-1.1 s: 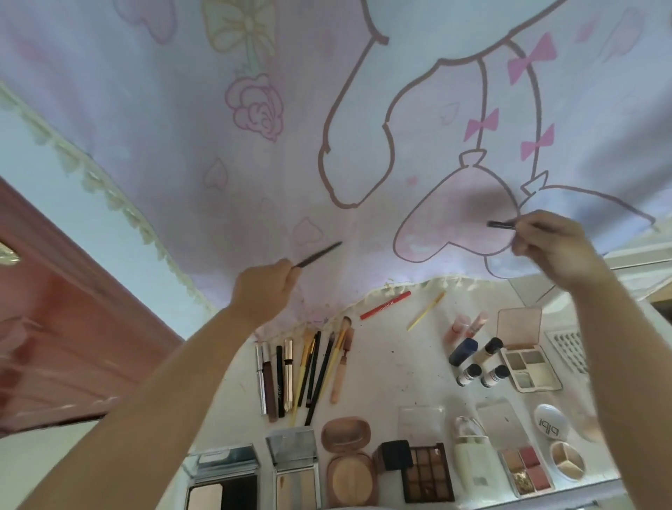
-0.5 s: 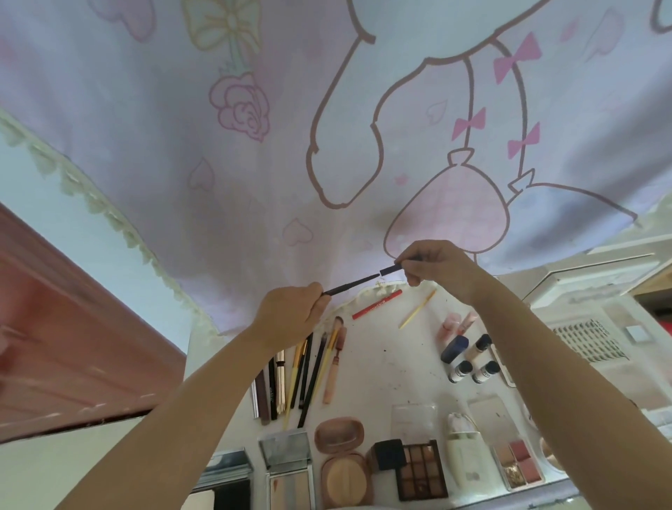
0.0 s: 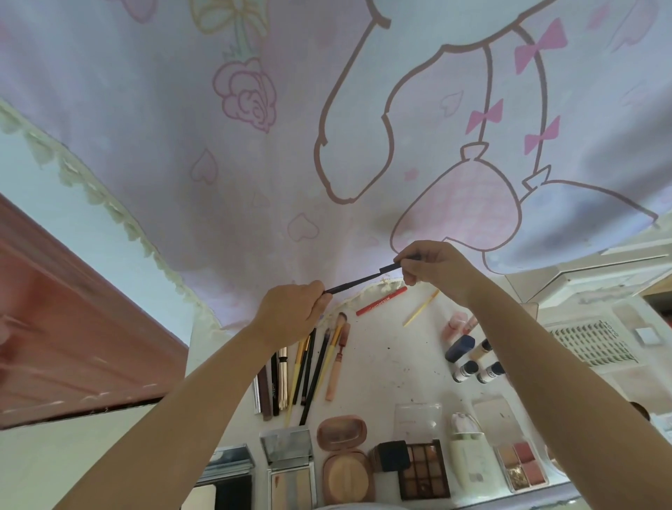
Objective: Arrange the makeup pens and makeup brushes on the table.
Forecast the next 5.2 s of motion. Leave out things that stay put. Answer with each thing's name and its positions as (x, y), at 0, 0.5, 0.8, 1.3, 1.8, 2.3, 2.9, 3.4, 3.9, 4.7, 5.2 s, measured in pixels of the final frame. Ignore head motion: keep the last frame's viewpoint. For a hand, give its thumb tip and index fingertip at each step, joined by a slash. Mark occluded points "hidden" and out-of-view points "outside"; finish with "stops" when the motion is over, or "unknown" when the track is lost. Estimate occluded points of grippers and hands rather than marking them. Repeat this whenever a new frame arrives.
black makeup pen: (353, 283) (355, 295) (362, 339) (346, 339) (345, 362) stops
red makeup pen: (381, 301) (381, 301) (381, 301) (381, 301) (380, 296) (398, 284) (369, 264) (378, 285) (381, 325) (363, 345) (354, 339)
thin yellow makeup brush: (421, 308) (421, 308) (421, 308) (421, 308) (421, 308) (421, 308) (421, 308) (421, 308) (421, 308) (423, 309) (377, 354)
black pen cap: (392, 267) (380, 285) hidden hidden hidden hidden hidden hidden hidden hidden hidden
left hand: (328, 290)/(316, 302) (336, 305)/(328, 306) (350, 359)/(341, 357) (333, 371)/(335, 377) (337, 323)/(337, 311) (390, 283)/(363, 293) (369, 266)/(334, 280) (365, 284)/(346, 291) (374, 334)/(362, 339) (362, 363)/(354, 373) (347, 358)/(342, 369)
right hand: (403, 266)/(396, 268) (389, 284)/(384, 282) (383, 323)/(370, 323) (376, 312)/(361, 312) (401, 294)/(398, 297) (410, 274)/(409, 295) (432, 265)/(430, 259) (402, 286)/(399, 279) (386, 317)/(379, 314) (418, 308)/(421, 307) (378, 361)/(374, 364)

